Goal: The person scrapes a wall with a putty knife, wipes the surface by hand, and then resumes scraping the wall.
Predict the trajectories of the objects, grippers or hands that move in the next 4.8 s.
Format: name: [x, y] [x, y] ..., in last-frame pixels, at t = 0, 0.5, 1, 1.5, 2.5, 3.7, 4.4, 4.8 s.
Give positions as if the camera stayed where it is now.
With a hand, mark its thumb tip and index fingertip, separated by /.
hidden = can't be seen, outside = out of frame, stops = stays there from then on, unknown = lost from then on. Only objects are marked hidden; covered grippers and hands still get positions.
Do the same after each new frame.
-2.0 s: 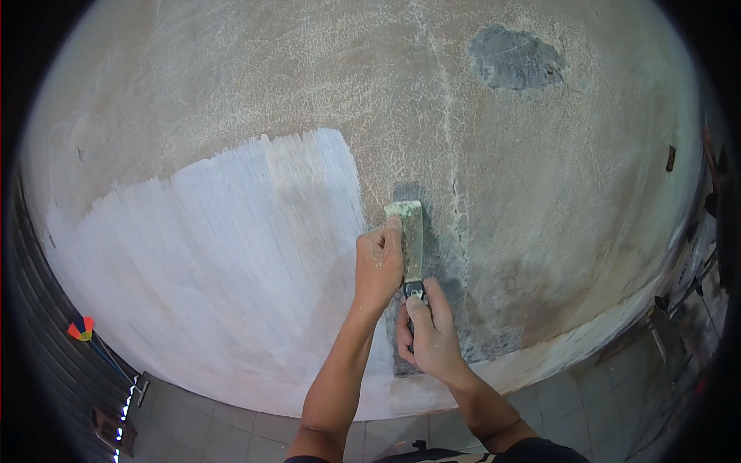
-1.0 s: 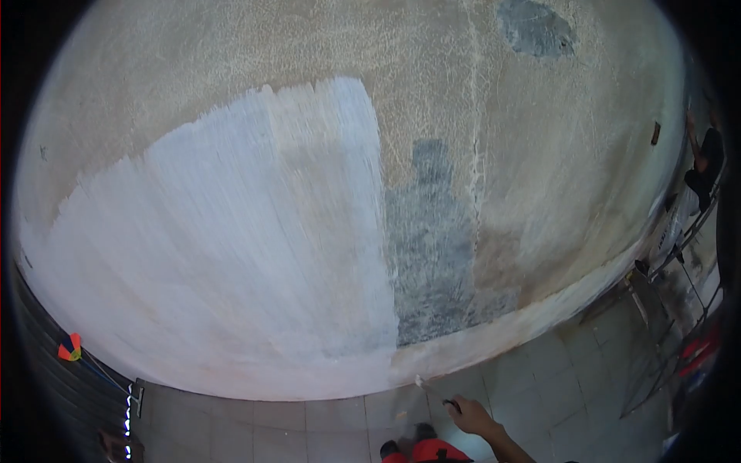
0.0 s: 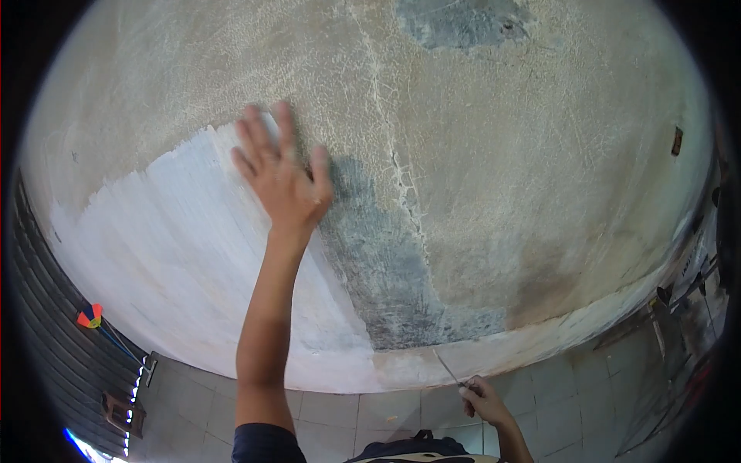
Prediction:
putty knife with black handle: [456, 381] [443, 378] [429, 304] [429, 287] [431, 283] stops
left hand: [339, 158]/[313, 111] [372, 387]/[374, 376] [415, 293]/[419, 300] [417, 252]/[417, 282] [419, 250]/[424, 282] [416, 242]/[418, 275] stops
right hand: [460, 389]/[465, 391] [451, 378]/[451, 383] [426, 319]/[426, 318] [423, 304]/[419, 309] [424, 303]/[419, 299] [418, 298]/[414, 293] [420, 300]/[414, 292] [419, 300]/[416, 300]

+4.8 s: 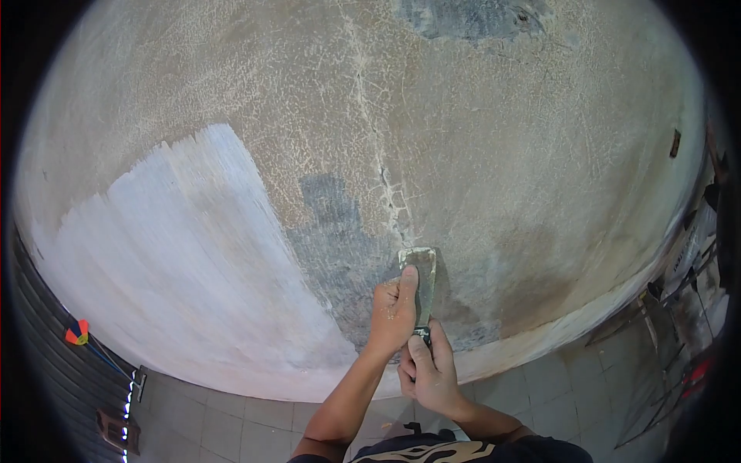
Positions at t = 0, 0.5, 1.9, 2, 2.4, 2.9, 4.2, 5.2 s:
putty knife with black handle: [423, 310] [422, 313] [417, 305] [416, 308] [414, 306] [412, 312] [415, 288] [411, 288]
left hand: [409, 266]/[412, 305] [408, 266]/[408, 304] [403, 260]/[403, 300] [402, 262]/[402, 302] [402, 261]/[402, 299] [400, 262]/[400, 301] [401, 238]/[402, 283] [396, 239]/[394, 283]
right hand: [415, 335]/[411, 334] [414, 333]/[411, 334] [407, 332]/[407, 334] [405, 333]/[405, 335] [402, 330]/[400, 328] [401, 332]/[402, 334] [404, 319]/[404, 323] [399, 321]/[399, 326]

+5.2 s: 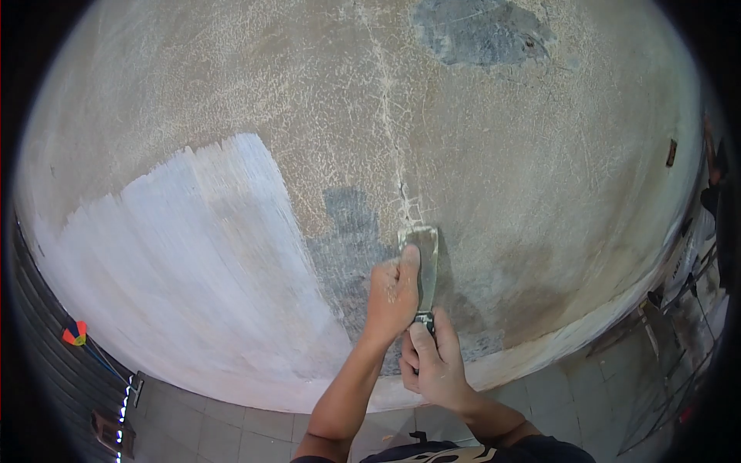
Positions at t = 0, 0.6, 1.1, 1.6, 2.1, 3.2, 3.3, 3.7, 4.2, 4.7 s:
putty knife with black handle: [425, 295] [421, 308] [419, 302] [420, 302] [417, 303] [415, 299] [414, 294] [412, 294] [411, 304] [409, 295]
left hand: [412, 249]/[408, 291] [409, 256]/[407, 296] [406, 255]/[405, 295] [406, 252]/[405, 294] [406, 252]/[402, 292] [401, 250]/[400, 292] [401, 245]/[401, 288] [397, 247]/[399, 288] [398, 251]/[396, 292] [394, 246]/[395, 289]
right hand: [415, 325]/[414, 331] [412, 329]/[411, 331] [407, 331]/[409, 334] [410, 327]/[409, 332] [408, 328]/[407, 331] [406, 327]/[407, 331] [403, 325]/[406, 330] [400, 327]/[401, 329] stops

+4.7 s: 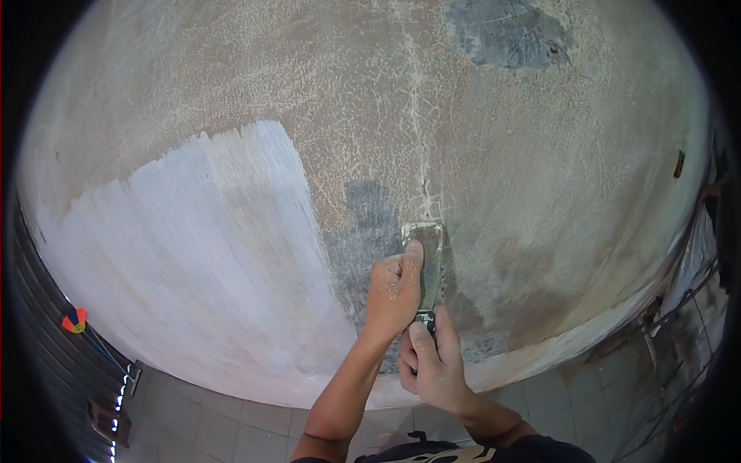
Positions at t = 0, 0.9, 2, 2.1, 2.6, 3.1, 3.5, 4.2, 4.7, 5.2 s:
putty knife with black handle: [427, 293] [423, 306] [419, 300] [422, 287] [425, 290] [410, 355] [448, 382] [426, 319] [430, 314] [433, 307]
left hand: [414, 243]/[411, 287] [412, 251]/[407, 293] [409, 246]/[404, 287] [411, 238]/[405, 281] [413, 232]/[407, 275] [397, 337]/[400, 357] [329, 447]/[326, 444] [420, 270]/[422, 295] [421, 261]/[420, 296] [422, 258]/[427, 294]
right hand: [413, 324]/[416, 328] [410, 327]/[412, 332] [405, 325]/[407, 329] [407, 319]/[409, 323] [415, 313]/[411, 316] [414, 377]/[412, 376] [449, 397]/[450, 398] [425, 342]/[427, 335] [423, 341]/[413, 352] [424, 343]/[412, 351]

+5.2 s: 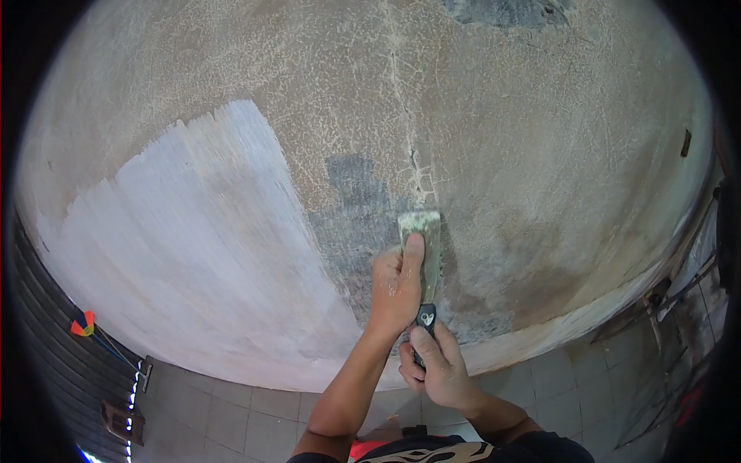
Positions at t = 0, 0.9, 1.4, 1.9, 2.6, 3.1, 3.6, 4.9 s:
putty knife with black handle: [428, 289] [422, 272] [420, 282] [421, 276] [419, 284] [415, 267] [420, 280] [419, 272]
left hand: [415, 236]/[422, 275] [408, 213]/[418, 254] [411, 217]/[419, 255] [409, 213]/[407, 261] [407, 214]/[407, 258] [403, 203]/[413, 242] [408, 208]/[407, 257] [407, 200]/[417, 237]
right hand: [418, 328]/[407, 337] [411, 313]/[398, 322] [410, 317]/[399, 324] [411, 316]/[397, 324] [407, 317]/[394, 325] [403, 308]/[389, 317] [408, 313]/[395, 319] [409, 308]/[400, 318]

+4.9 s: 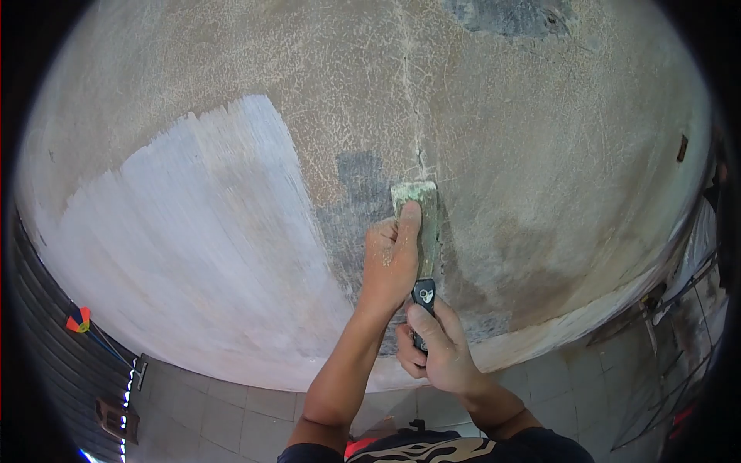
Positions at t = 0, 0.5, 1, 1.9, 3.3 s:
left hand: [414, 198]/[422, 234] [415, 193]/[426, 233] [420, 206]/[420, 252] [419, 202]/[420, 245] [417, 198]/[421, 241]

